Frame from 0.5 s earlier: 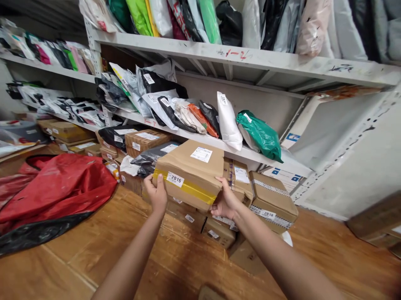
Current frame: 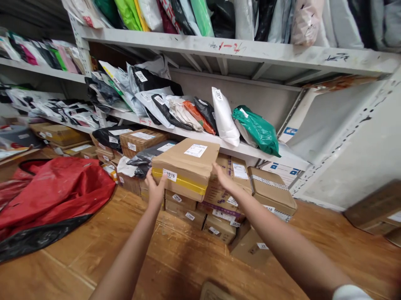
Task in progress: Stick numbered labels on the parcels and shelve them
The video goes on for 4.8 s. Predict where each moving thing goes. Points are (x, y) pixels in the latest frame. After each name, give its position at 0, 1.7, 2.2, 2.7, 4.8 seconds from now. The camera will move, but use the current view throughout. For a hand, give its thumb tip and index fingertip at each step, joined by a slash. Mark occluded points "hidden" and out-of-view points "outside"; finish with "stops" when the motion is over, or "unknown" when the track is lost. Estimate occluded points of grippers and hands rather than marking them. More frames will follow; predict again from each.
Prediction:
cardboard box with yellow tape, labelled 2016: (187, 167) (182, 165) (187, 162) (195, 156) (199, 156)
small brown box with black print and white shipping label: (217, 293) (217, 293) (217, 293) (217, 293) (219, 258)
left hand: (165, 174)/(153, 168) (179, 176)/(155, 152) (184, 168)/(162, 151) (191, 159)/(174, 149) (207, 262)/(215, 261)
right hand: (213, 162)/(212, 168) (213, 170)/(213, 163) (213, 170)/(216, 155) (213, 168)/(212, 164) unknown

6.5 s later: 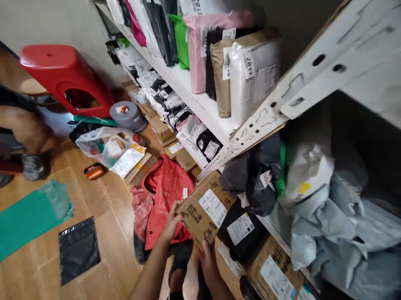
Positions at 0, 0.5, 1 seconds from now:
small brown box with black print and white shipping label: (207, 209) (204, 202) (212, 189)
left hand: (184, 215)/(186, 204) (184, 207)/(185, 199) (200, 182)/(200, 181)
right hand: (205, 239)/(207, 230) (200, 233)/(197, 227) (217, 209)/(213, 207)

